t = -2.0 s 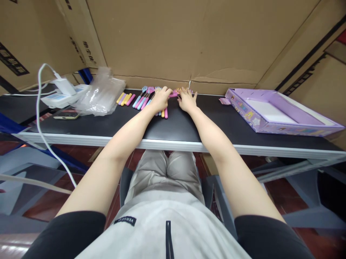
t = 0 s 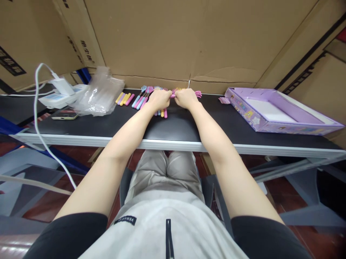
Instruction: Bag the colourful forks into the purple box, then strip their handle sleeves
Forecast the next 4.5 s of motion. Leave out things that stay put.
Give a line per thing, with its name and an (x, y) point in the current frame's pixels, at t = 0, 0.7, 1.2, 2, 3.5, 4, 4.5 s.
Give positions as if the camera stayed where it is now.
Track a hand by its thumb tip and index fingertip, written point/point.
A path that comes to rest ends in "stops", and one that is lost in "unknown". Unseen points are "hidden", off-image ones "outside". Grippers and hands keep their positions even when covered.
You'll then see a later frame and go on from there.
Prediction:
left hand: (168, 97)/(169, 98) (168, 97)/(167, 98) (175, 99)/(163, 99) (174, 98)/(170, 98) (177, 102)/(167, 104) stops

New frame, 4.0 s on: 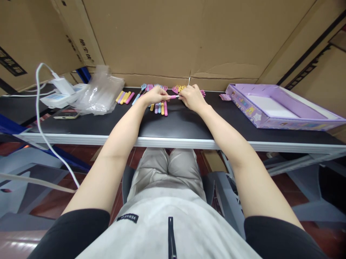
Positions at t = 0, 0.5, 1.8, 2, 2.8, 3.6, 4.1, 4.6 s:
left hand: (174, 99)/(167, 102) (175, 100)/(167, 103) (176, 102)/(167, 104) (177, 101)/(167, 103) (179, 102)/(167, 104) stops

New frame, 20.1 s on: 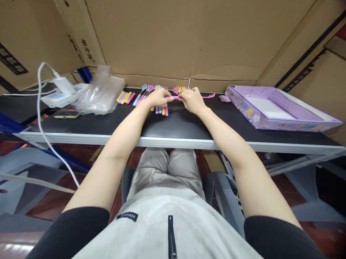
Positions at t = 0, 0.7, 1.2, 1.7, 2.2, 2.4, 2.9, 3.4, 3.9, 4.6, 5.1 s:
right hand: (178, 98)/(176, 99) (179, 99)/(176, 99) (180, 99)/(176, 99) (178, 99)/(176, 99) (179, 98)/(177, 99) (179, 99)/(177, 99) (179, 99)/(177, 101) (181, 99)/(178, 100) (181, 98)/(177, 95) (183, 94)/(180, 93) (185, 94)/(182, 94)

